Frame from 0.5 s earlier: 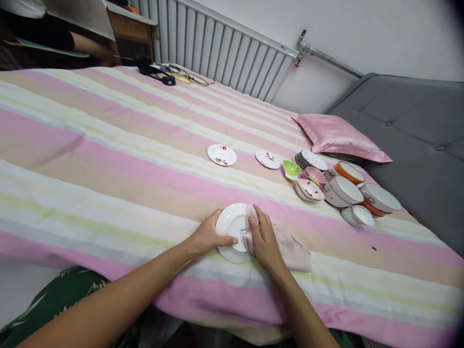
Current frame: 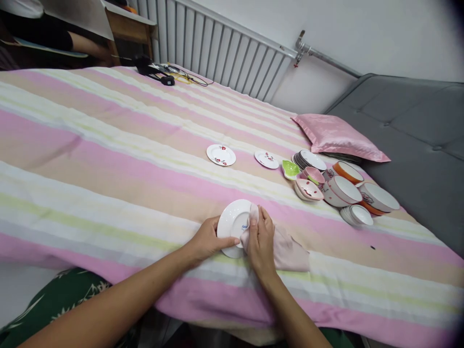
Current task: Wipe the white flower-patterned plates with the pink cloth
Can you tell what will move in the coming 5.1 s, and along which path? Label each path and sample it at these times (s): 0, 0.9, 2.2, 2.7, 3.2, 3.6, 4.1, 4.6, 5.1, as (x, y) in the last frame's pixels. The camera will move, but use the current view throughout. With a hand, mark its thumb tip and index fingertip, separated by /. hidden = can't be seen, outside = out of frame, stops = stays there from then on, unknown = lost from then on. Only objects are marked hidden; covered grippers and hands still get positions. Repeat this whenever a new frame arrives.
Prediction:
white plate with red flowers: (237, 227) (230, 229) (234, 234) (235, 226) (229, 227) (228, 229) (225, 225) (231, 229) (233, 229)
pink cloth: (279, 244) (273, 239) (281, 243) (280, 244) (272, 238) (272, 238) (269, 236) (276, 240) (282, 243)
left hand: (242, 241)/(242, 222) (241, 240)/(241, 222) (235, 239)/(239, 224) (241, 240)/(236, 211) (240, 242)/(243, 215) (242, 243)/(244, 218) (242, 242)/(246, 219) (243, 243)/(242, 216) (238, 235)/(234, 210)
right hand: (255, 221)/(257, 204) (240, 229)/(230, 212) (246, 222)/(240, 206) (252, 218)/(253, 205) (237, 233)/(227, 213) (236, 232)/(226, 213) (231, 238)/(218, 221) (241, 225)/(233, 205) (250, 218)/(246, 205)

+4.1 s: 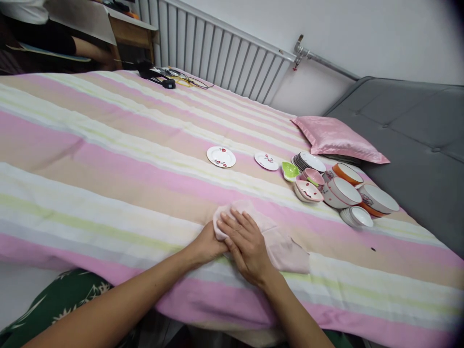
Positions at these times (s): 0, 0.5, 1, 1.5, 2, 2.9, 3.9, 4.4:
white plate with red flowers: (225, 226) (231, 230) (233, 230) (228, 218) (231, 231) (227, 230) (229, 233) (233, 235)
pink cloth: (268, 237) (276, 241) (281, 244) (281, 244) (274, 239) (269, 239) (272, 239) (278, 242)
left hand: (242, 243)/(245, 220) (243, 244)/(242, 217) (238, 236)/(234, 211) (234, 227)/(231, 209) (240, 243)/(243, 224) (243, 243)/(247, 219) (243, 242)/(244, 220) (240, 243)/(240, 222)
right hand: (231, 238)/(218, 222) (240, 226)/(233, 206) (250, 219)/(246, 206) (251, 220)/(247, 219) (241, 228)/(236, 209) (228, 243)/(216, 223) (234, 233)/(221, 218) (247, 224)/(243, 205)

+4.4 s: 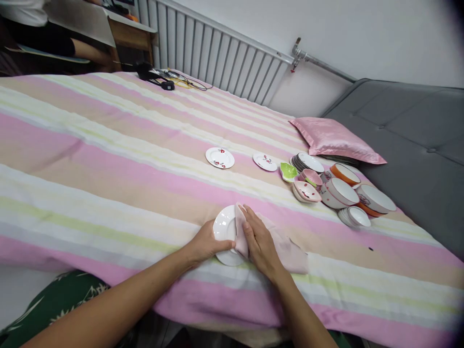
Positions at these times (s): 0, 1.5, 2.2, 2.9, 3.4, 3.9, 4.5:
white plate with red flowers: (231, 235) (225, 231) (229, 234) (227, 234) (227, 229) (223, 220) (225, 218)
pink cloth: (276, 242) (267, 239) (273, 241) (270, 240) (272, 239) (270, 240) (264, 239)
left hand: (238, 244)/(238, 222) (238, 244)/(243, 228) (237, 244)/(239, 230) (239, 243)/(242, 226) (234, 234)/(234, 217) (217, 207)/(225, 203) (218, 207)/(231, 208)
right hand: (245, 225)/(241, 206) (226, 245)/(218, 224) (241, 227)/(237, 207) (228, 239)/(220, 217) (236, 231)/(240, 206) (233, 237)/(231, 213) (218, 246)/(219, 217)

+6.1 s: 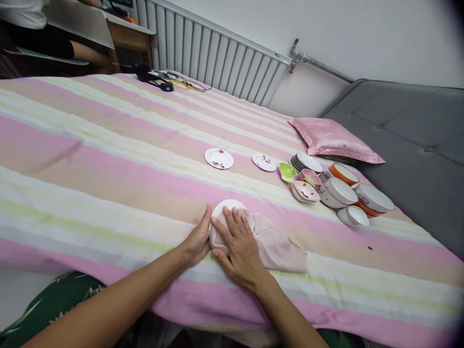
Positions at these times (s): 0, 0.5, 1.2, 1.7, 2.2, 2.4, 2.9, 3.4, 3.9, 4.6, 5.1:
white plate with red flowers: (228, 218) (224, 218) (230, 226) (219, 214) (208, 202) (216, 210) (223, 215) hidden hidden hidden hidden
pink cloth: (262, 240) (261, 238) (264, 240) (247, 229) (236, 222) (236, 228) (247, 230) (238, 232) (241, 236) (239, 244) (238, 244)
left hand: (213, 206)/(236, 210) (211, 205)/(231, 209) (223, 213)/(237, 211) (214, 205)/(223, 203) (201, 194)/(211, 193) (208, 198)/(218, 197) (217, 205)/(228, 209) (210, 202)/(226, 208) (223, 210)/(232, 210) (233, 226)/(237, 222) (235, 230)/(241, 229)
right hand: (214, 250)/(214, 220) (229, 239)/(222, 225) (228, 233)/(226, 209) (240, 238)/(245, 223) (242, 237)/(240, 232) (259, 221)/(263, 208) (284, 204)/(281, 202) (241, 228)/(238, 212) (219, 246)/(226, 213) (229, 233)/(232, 206) (242, 212)/(241, 215)

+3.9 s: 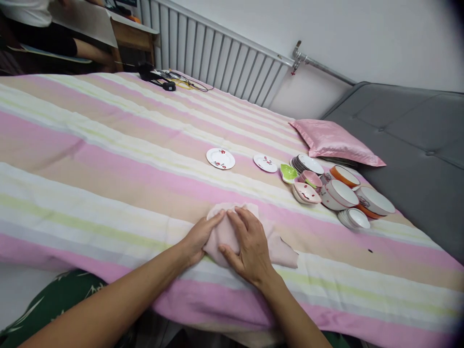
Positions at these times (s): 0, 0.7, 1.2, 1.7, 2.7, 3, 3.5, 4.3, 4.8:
white plate with red flowers: hidden hidden hidden hidden hidden (225, 212) (216, 204) (215, 202) (226, 217)
pink cloth: (244, 236) (242, 244) (240, 244) (238, 241) (250, 234) (252, 233) (253, 234) stops
left hand: (226, 210)/(234, 210) (236, 226)/(240, 222) (238, 230)/(243, 230) (227, 215)/(234, 216) (212, 206)/(231, 207) (211, 202)/(228, 204) (201, 191)/(219, 192) (211, 198)/(216, 192) (228, 224)/(231, 207)
right hand: (222, 245)/(229, 213) (232, 233)/(235, 206) (245, 212)/(243, 215) (245, 220)/(241, 204) (219, 231)/(232, 203) (220, 231)/(239, 203) (219, 236)/(233, 208) (226, 236)/(241, 208) (257, 221)/(263, 201)

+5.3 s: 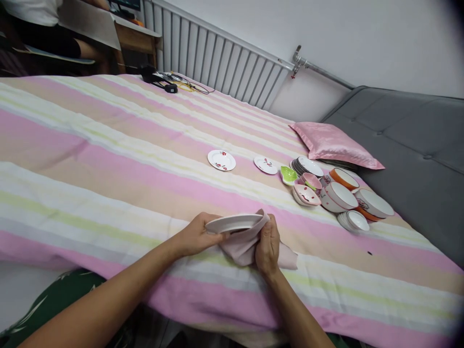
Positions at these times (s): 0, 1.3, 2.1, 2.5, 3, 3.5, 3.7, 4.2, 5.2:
white plate with red flowers: (234, 223) (229, 232) (229, 241) (227, 237) (226, 225) (229, 218) (235, 221) (233, 237) (231, 226)
pink cloth: (252, 244) (272, 244) (277, 249) (276, 248) (272, 249) (270, 250) (273, 251) (282, 252) (275, 250)
left hand: (231, 237)/(237, 237) (224, 209)/(231, 213) (230, 218)/(235, 219) (227, 215)/(232, 214) (218, 207)/(221, 210) (220, 209)/(221, 202) (227, 214)/(230, 215) (228, 232)/(235, 225) (227, 221)/(231, 216)
right hand: (268, 220)/(256, 224) (246, 221)/(245, 210) (249, 219)/(243, 213) (248, 220)/(245, 221) (247, 222)/(246, 227) (248, 221)/(248, 226) (256, 215)/(253, 219) (255, 217)/(244, 213) (251, 219)/(248, 220)

